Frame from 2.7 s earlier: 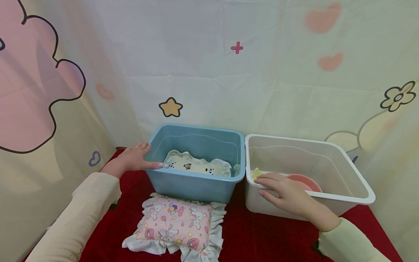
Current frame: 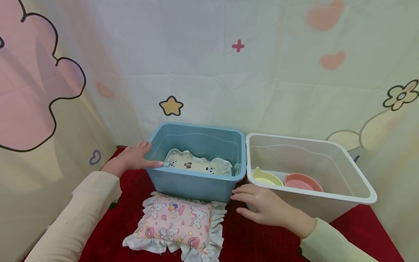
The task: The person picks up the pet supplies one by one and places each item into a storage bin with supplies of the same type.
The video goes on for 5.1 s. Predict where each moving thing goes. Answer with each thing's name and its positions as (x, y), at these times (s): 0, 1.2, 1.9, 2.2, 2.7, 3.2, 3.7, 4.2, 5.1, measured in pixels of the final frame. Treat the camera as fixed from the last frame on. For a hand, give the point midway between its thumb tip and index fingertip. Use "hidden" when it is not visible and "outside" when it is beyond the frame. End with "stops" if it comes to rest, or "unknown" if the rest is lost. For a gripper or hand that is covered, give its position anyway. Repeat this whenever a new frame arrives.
right hand: (234, 200) (227, 205) (222, 207) (220, 208) (217, 210) (214, 212) (212, 213) (207, 214) unknown

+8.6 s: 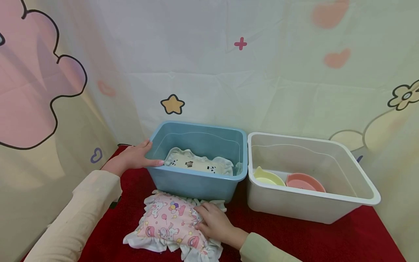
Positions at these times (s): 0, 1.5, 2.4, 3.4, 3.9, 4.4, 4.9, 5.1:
pink patterned pillow with white ruffles: (176, 221) (175, 221) (175, 221) (176, 223) (177, 225) (178, 228) (179, 231) (179, 233)

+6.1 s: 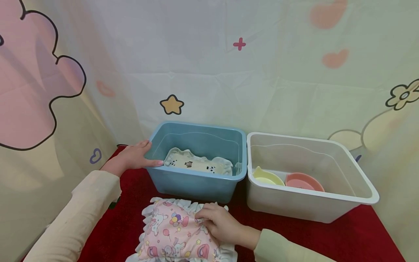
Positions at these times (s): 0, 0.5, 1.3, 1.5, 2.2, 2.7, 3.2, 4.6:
pink patterned pillow with white ruffles: (179, 234) (180, 234) (180, 231) (180, 231) (183, 224) (184, 220) (187, 216) (189, 200)
right hand: (201, 216) (201, 215) (202, 211) (202, 210) (206, 204) (209, 199) (212, 194) (214, 180)

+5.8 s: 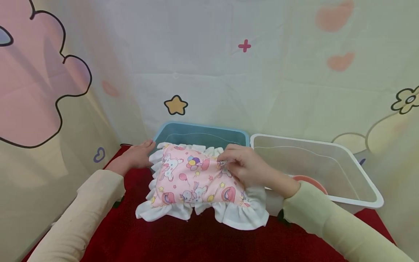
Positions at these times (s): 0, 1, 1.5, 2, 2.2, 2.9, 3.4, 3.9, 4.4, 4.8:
pink patterned pillow with white ruffles: (196, 177) (201, 162) (201, 157) (200, 152) (201, 150) (202, 145) (201, 143) (202, 138) stops
right hand: (224, 161) (227, 149) (227, 146) (226, 142) (227, 141) (225, 135) (224, 133) (225, 129) stops

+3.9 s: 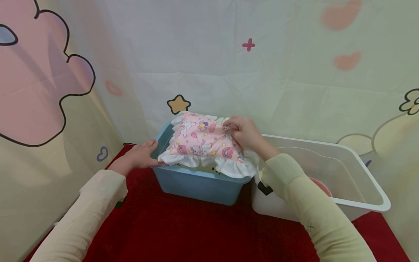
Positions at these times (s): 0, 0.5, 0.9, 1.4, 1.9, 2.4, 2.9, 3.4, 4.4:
pink patterned pillow with white ruffles: (205, 138) (205, 135) (205, 136) (205, 141) (202, 142) (199, 147) (198, 152) (198, 154) (196, 158)
right hand: (228, 129) (227, 129) (227, 129) (226, 132) (222, 134) (218, 139) (216, 143) (215, 146) (215, 151)

